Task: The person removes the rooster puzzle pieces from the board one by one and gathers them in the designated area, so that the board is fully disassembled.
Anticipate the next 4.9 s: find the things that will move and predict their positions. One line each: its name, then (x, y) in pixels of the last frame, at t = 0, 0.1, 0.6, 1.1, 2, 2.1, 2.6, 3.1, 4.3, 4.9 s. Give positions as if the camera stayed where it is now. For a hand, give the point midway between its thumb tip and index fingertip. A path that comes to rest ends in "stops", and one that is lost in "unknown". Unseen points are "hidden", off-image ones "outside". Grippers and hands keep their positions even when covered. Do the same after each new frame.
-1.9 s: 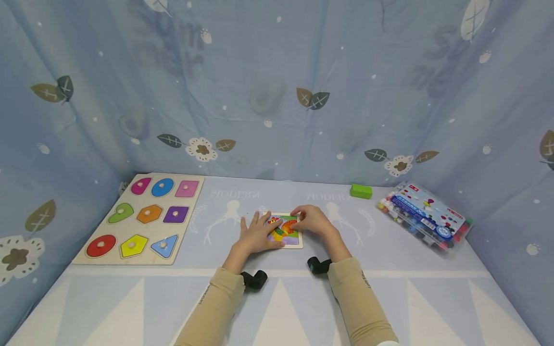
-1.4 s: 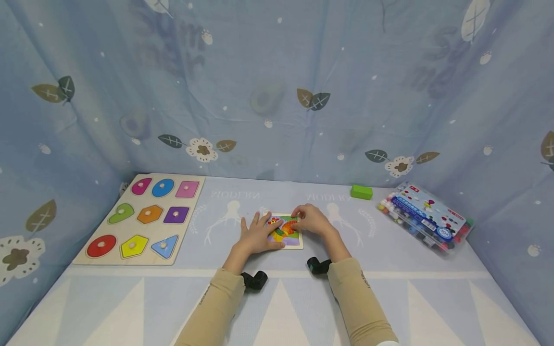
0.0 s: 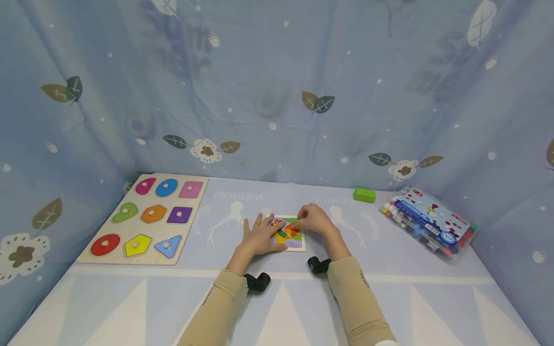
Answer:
green and orange rooster tail puzzle piece: (294, 223) (294, 223) (294, 222) (294, 220) (321, 215) (326, 215) (336, 217) (348, 220) (367, 226) (369, 228)
right hand: (293, 224) (293, 224) (291, 224) (292, 221) (320, 212) (325, 213) (337, 215) (350, 217) (370, 222) (372, 226)

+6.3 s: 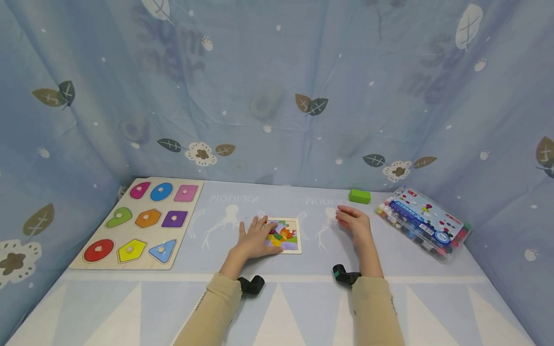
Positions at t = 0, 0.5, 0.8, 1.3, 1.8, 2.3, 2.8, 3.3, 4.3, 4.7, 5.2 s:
light blue puzzle piece with red tip: (281, 223) (281, 223) (281, 223) (281, 223) (281, 223) (282, 223) (281, 223) (282, 223) (290, 212) (304, 213) (318, 215)
right hand: (336, 210) (320, 210) (312, 212) (296, 216) (285, 226) (284, 227) (284, 226) (284, 226) (293, 212) (307, 213) (322, 213)

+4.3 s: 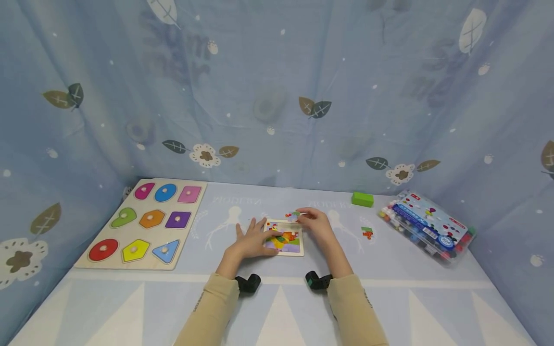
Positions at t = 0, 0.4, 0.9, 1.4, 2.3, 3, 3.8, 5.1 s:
light blue puzzle piece with red tip: (293, 214) (307, 215) (320, 217) (332, 217) (359, 218) (354, 228) stops
right hand: (295, 215) (310, 215) (325, 216) (337, 215) (363, 217) (359, 226) (357, 220) (324, 209)

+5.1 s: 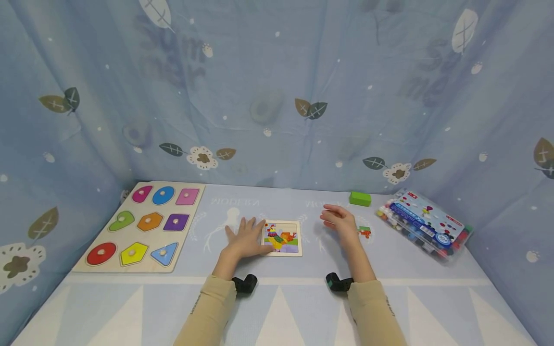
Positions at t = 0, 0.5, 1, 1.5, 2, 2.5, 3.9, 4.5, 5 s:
rooster head puzzle piece: (271, 228) (271, 228) (271, 228) (271, 228) (270, 228) (270, 227) (316, 219) (341, 218) (339, 229)
right hand: (322, 209) (305, 209) (289, 212) (277, 220) (271, 233) (269, 228) (317, 217) (342, 216) (341, 226)

